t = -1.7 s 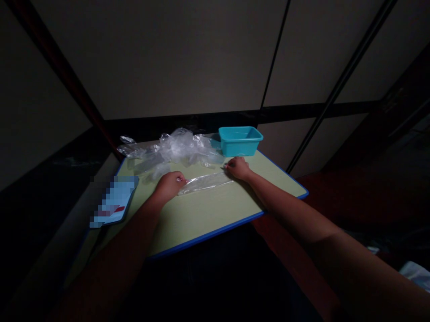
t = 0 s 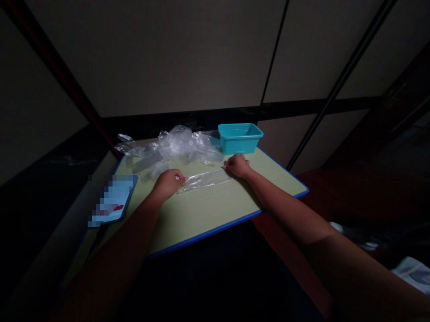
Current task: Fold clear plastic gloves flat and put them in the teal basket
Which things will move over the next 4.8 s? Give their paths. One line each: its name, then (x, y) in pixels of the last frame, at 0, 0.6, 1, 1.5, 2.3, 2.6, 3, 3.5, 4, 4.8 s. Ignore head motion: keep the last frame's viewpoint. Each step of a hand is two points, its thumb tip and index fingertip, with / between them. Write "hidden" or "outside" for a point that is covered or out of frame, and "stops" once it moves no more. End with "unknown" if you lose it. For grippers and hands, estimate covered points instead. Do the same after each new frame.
left hand: (186, 179)/(183, 182) (181, 176)/(178, 178) (203, 177)/(201, 167) (224, 190)/(215, 174) (221, 189)/(210, 173) (217, 197)/(211, 174) (224, 197)/(215, 174) (226, 197)/(211, 170) (226, 197)/(212, 173) (223, 195)/(210, 173)
right hand: (224, 167)/(228, 168) (224, 167)/(226, 162) (223, 167)/(225, 162) (223, 167)/(226, 162) (225, 162)/(223, 159) (209, 183)/(207, 176) (222, 188)/(222, 177) (214, 179)/(211, 171) (221, 174)/(223, 167) (212, 175)/(208, 166)

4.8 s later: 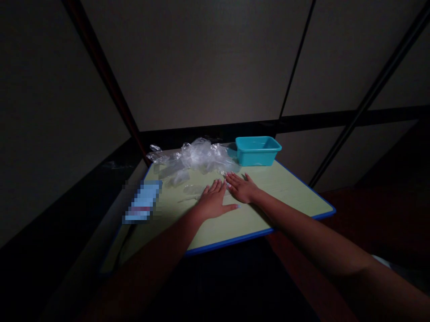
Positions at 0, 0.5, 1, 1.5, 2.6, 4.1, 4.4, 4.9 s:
left hand: (238, 206)/(226, 183) (224, 197)/(214, 183) (188, 201)/(189, 195) (183, 202)/(180, 203) (240, 213)/(232, 192) (203, 211)/(197, 197) (201, 207)/(186, 197) (241, 186)/(231, 177)

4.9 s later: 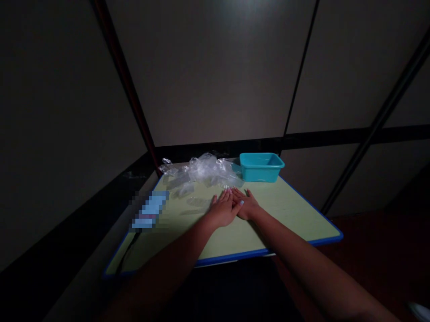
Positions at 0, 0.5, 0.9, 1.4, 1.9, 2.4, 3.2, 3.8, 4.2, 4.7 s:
left hand: (242, 201)/(233, 191) (232, 202)/(222, 193) (211, 201)/(201, 192) (228, 198)/(222, 187) (236, 200)/(230, 190) unknown

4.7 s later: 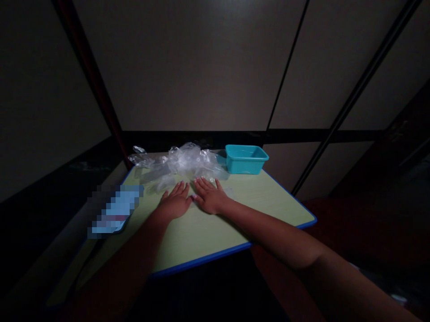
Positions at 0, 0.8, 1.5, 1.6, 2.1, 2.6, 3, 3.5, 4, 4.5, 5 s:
right hand: (193, 196)/(193, 181) (222, 197)/(219, 184) (191, 198)/(190, 184) (186, 198)/(186, 185) (214, 198)/(212, 185) (221, 196)/(221, 184) (197, 201)/(190, 186) (200, 209)/(191, 195) (209, 189)/(201, 178) (206, 197)/(197, 190) (203, 203)/(194, 196)

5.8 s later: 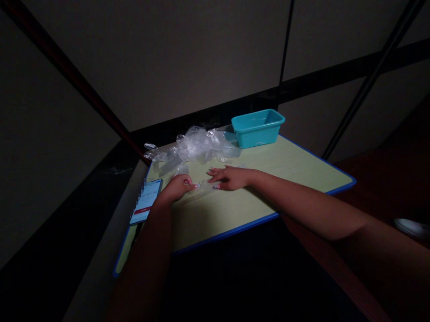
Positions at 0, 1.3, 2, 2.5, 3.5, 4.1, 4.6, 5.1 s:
left hand: (197, 186)/(191, 187) (196, 181)/(191, 177) (194, 182)/(193, 182) (195, 185)/(192, 185) (189, 186)/(188, 185) (187, 187)/(187, 182) (187, 189)/(188, 188) (187, 191)/(188, 190)

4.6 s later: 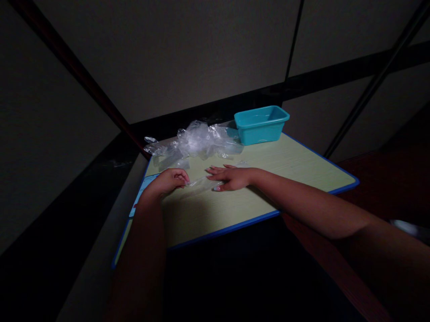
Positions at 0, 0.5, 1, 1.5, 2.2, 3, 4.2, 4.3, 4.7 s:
left hand: (187, 184)/(188, 183) (188, 186)/(189, 185) (186, 186)/(188, 185) (187, 186)/(189, 186) (181, 164)/(183, 166) (212, 162)/(211, 153) (215, 166)/(210, 159) (213, 167)/(207, 160) (218, 170)/(210, 154)

